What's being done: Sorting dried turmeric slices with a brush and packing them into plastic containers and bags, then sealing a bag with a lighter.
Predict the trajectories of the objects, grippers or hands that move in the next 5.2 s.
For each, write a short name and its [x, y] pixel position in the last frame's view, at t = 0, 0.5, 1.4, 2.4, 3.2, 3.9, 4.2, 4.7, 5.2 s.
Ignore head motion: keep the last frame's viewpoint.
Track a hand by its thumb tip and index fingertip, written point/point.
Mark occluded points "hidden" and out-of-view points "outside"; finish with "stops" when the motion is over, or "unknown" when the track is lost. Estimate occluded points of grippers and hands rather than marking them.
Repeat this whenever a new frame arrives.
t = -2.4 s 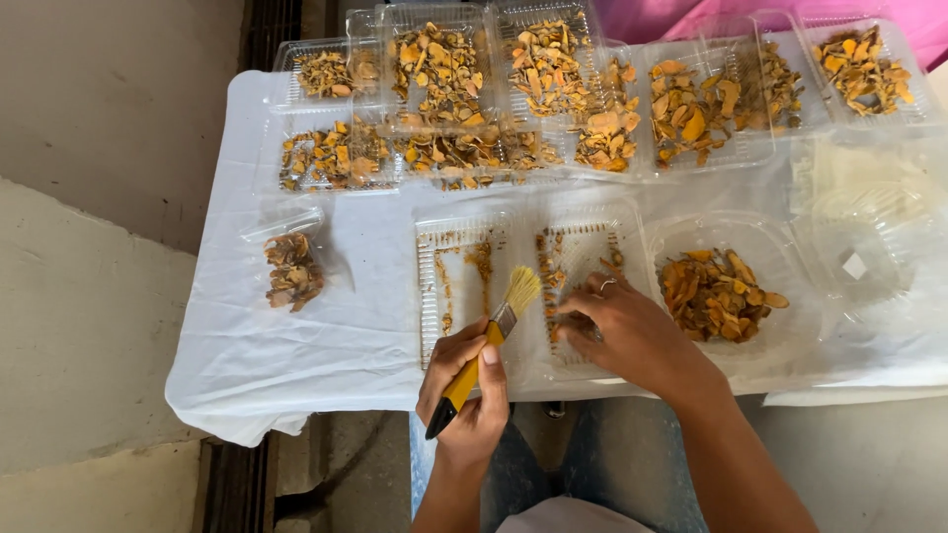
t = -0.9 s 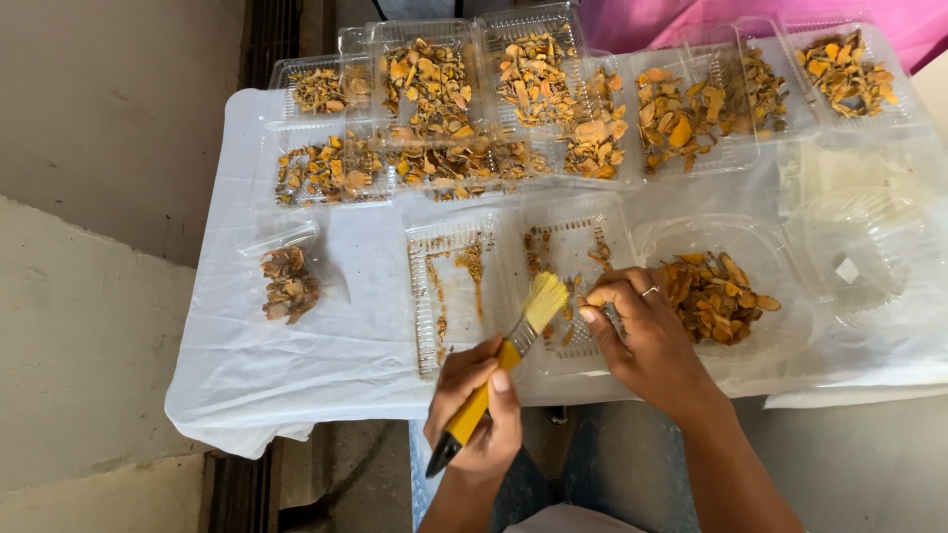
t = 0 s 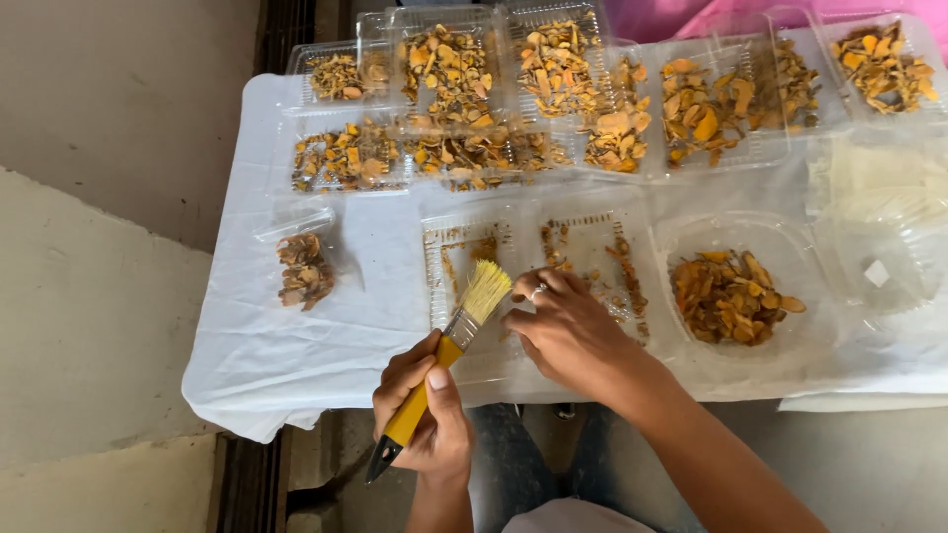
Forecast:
yellow-handled paintbrush: [441, 360] [495, 375] [502, 344] [554, 377] [528, 359] [526, 355] [512, 351] [503, 342] [500, 346]
left hand: [440, 373]/[427, 362] [489, 404]/[477, 386] [506, 353]/[498, 345] [560, 397]/[546, 381] [535, 370]/[525, 358] [531, 366]/[521, 355] [511, 365]/[504, 351] [505, 355]/[494, 342] [503, 357]/[494, 345]
right hand: [529, 331]/[515, 328] [570, 307]/[567, 293] [627, 297]/[624, 284] [608, 299]/[607, 291] [603, 334]/[597, 316] [584, 324]/[595, 323] [600, 314]/[593, 299] [575, 338]/[560, 313] [567, 341]/[578, 346]

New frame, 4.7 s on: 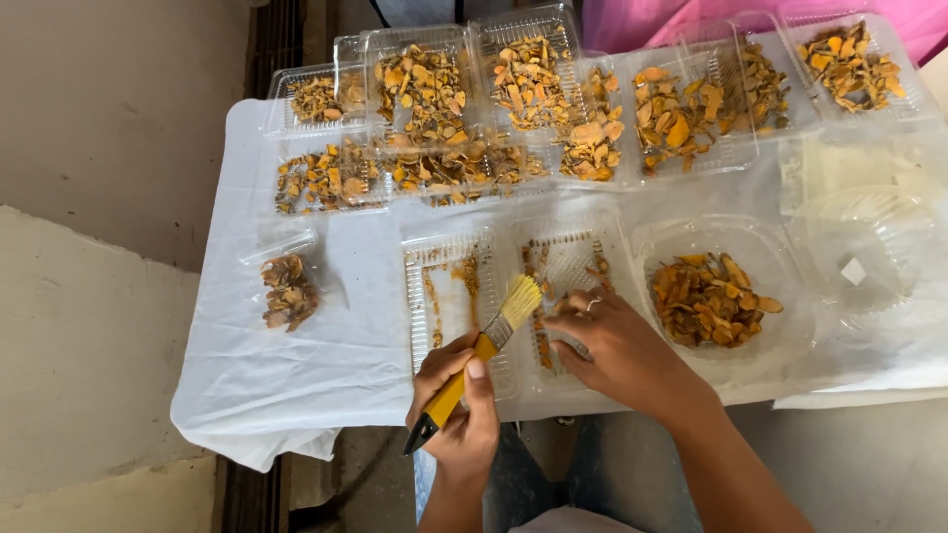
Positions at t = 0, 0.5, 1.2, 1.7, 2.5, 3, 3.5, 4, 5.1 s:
yellow-handled paintbrush: [477, 355] [474, 359] [508, 373] [485, 362] [520, 361] [514, 351] [480, 349] [473, 349] [496, 352]
small dried turmeric slice: hidden hidden hidden hidden [586, 276] [626, 278] hidden hidden hidden
left hand: [479, 368]/[468, 355] [477, 370]/[469, 358] [513, 386]/[505, 379] [488, 373]/[480, 362] [524, 386]/[512, 372] [518, 363]/[514, 357] [483, 361]/[477, 346] [477, 360]/[471, 349] [500, 366]/[494, 353]
right hand: [554, 347]/[540, 322] [547, 350]/[558, 354] [616, 327]/[615, 323] [620, 298]/[618, 274] [593, 288]/[587, 275] [629, 284]/[629, 275] [594, 314]/[587, 291] [574, 309]/[579, 312] [710, 313]/[703, 286]

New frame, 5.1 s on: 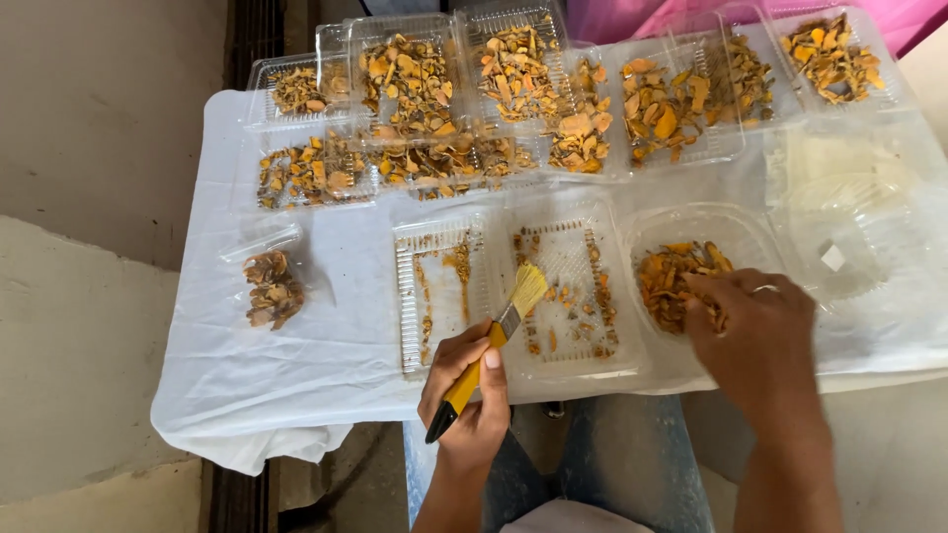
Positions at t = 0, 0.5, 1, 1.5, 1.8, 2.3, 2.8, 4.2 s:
yellow-handled paintbrush: [490, 343] [465, 352] [509, 369] [476, 354] [468, 354] [459, 350] [462, 347] [470, 344]
left hand: [494, 358]/[488, 345] [469, 365]/[463, 352] [512, 383]/[502, 369] [479, 367]/[471, 357] [471, 366]/[463, 356] [460, 362]/[455, 352] [465, 357]/[458, 348] [471, 355]/[466, 346]
right hand: [700, 302]/[692, 275] [548, 342]/[552, 344] [574, 314]/[570, 309] [702, 314]/[699, 299] [575, 317]/[565, 291] [570, 300]/[553, 289] [527, 317]/[534, 292] [553, 306]/[556, 310]

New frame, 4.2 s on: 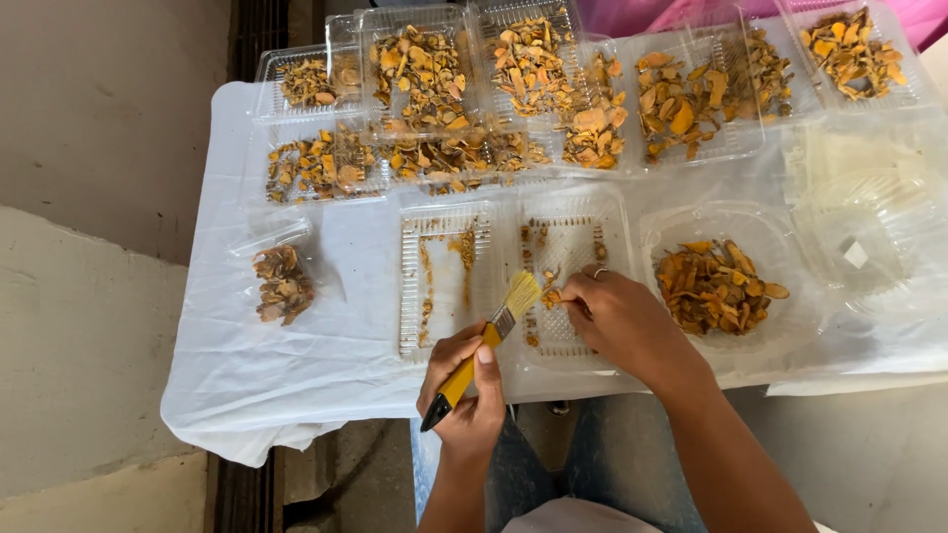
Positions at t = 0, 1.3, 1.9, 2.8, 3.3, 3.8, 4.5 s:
yellow-handled paintbrush: [484, 342] [518, 349] [522, 348] [540, 365] [518, 356] [539, 372] [491, 353]
dried turmeric slice: hidden hidden [590, 310] [597, 293] [601, 301] [632, 271] hidden
left hand: [486, 354]/[480, 344] [523, 357]/[516, 347] [526, 357]/[521, 345] [544, 377]/[541, 362] [522, 366]/[515, 355] [540, 394]/[531, 378] [491, 371]/[480, 360]
right hand: [566, 304]/[569, 309] [622, 309]/[612, 265] [603, 297]/[601, 295] [592, 310]/[591, 300] [610, 303]/[613, 295] [635, 282]/[627, 276] [724, 289]/[745, 297]

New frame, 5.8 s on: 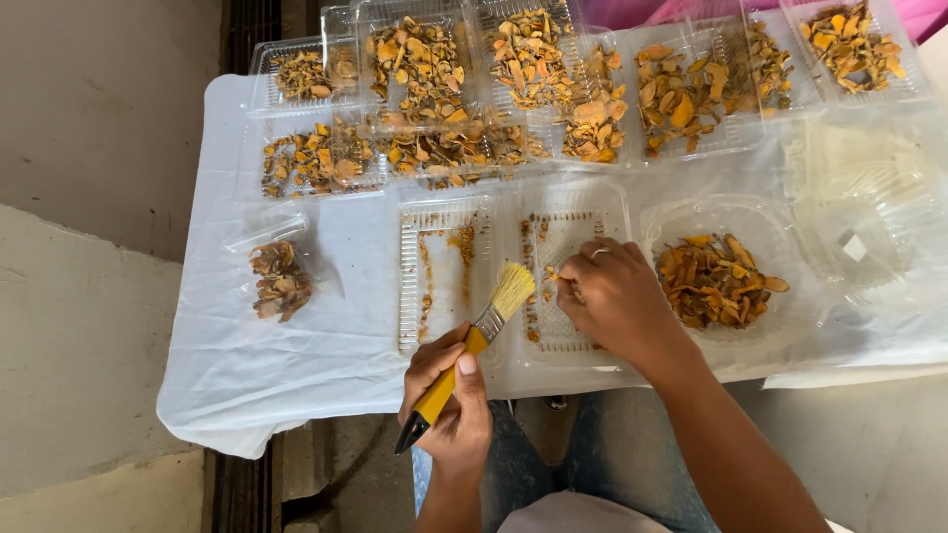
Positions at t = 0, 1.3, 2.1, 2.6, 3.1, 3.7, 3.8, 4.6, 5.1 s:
yellow-handled paintbrush: [468, 348] [488, 334] [480, 332] [487, 336] [533, 368] [493, 337] [482, 339] [459, 334] [469, 330]
small dried turmeric slice: hidden hidden hidden [570, 306] [615, 286] [674, 267] [737, 259] hidden hidden
left hand: [470, 361]/[462, 350] [489, 345]/[482, 332] [482, 339]/[476, 327] [488, 345]/[484, 333] [532, 387]/[521, 372] [494, 354]/[482, 338] [483, 353]/[472, 341] [462, 347]/[450, 333] [472, 342]/[464, 328]
right hand: [565, 282]/[571, 281] [747, 299]/[743, 287] [593, 319]/[572, 300] [579, 304]/[593, 315] [622, 282]/[619, 274] [699, 274]/[697, 256] [742, 271]/[747, 263] [618, 288]/[598, 217] [585, 323]/[548, 303]

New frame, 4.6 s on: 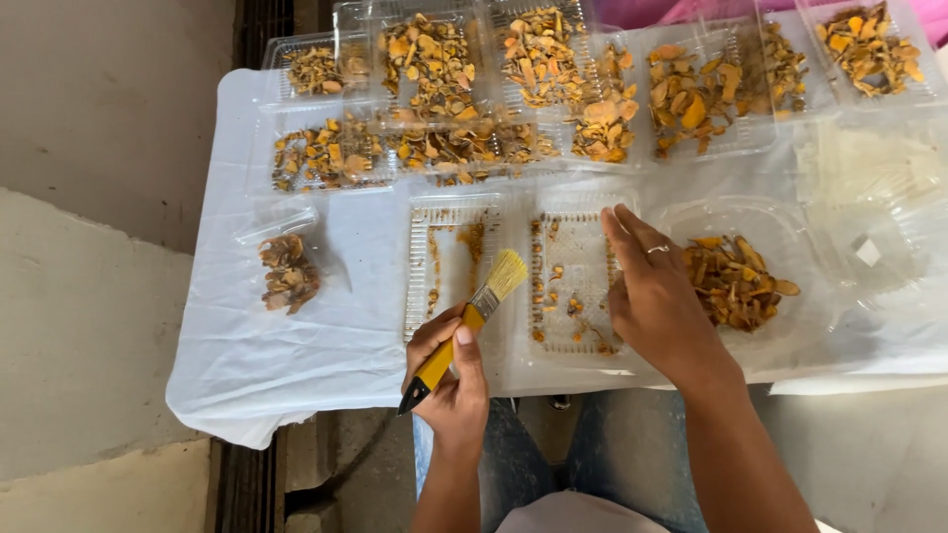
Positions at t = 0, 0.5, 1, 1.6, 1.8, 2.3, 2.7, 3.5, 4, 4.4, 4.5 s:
yellow-handled paintbrush: [465, 324] [475, 321] [479, 319] [481, 320] [481, 322] [481, 322] [489, 336] [539, 346] [505, 331] stops
small dried turmeric slice: hidden hidden hidden hidden hidden hidden [571, 294] [612, 285] hidden hidden hidden
left hand: [468, 337]/[456, 324] [478, 332]/[471, 319] [480, 324]/[475, 319] [481, 324]/[477, 319] [481, 324]/[477, 319] [483, 333]/[475, 318] [491, 349]/[480, 335] [541, 356]/[533, 341] [507, 341]/[500, 327] stops
right hand: [625, 284]/[606, 212] [591, 319]/[554, 298] [575, 308]/[571, 311] [581, 318]/[567, 314] [579, 320]/[564, 311] [578, 326]/[570, 322] [579, 300]/[570, 288] [615, 291]/[613, 276] [739, 301]/[741, 277] [606, 344]/[600, 312] [597, 347]/[582, 312]

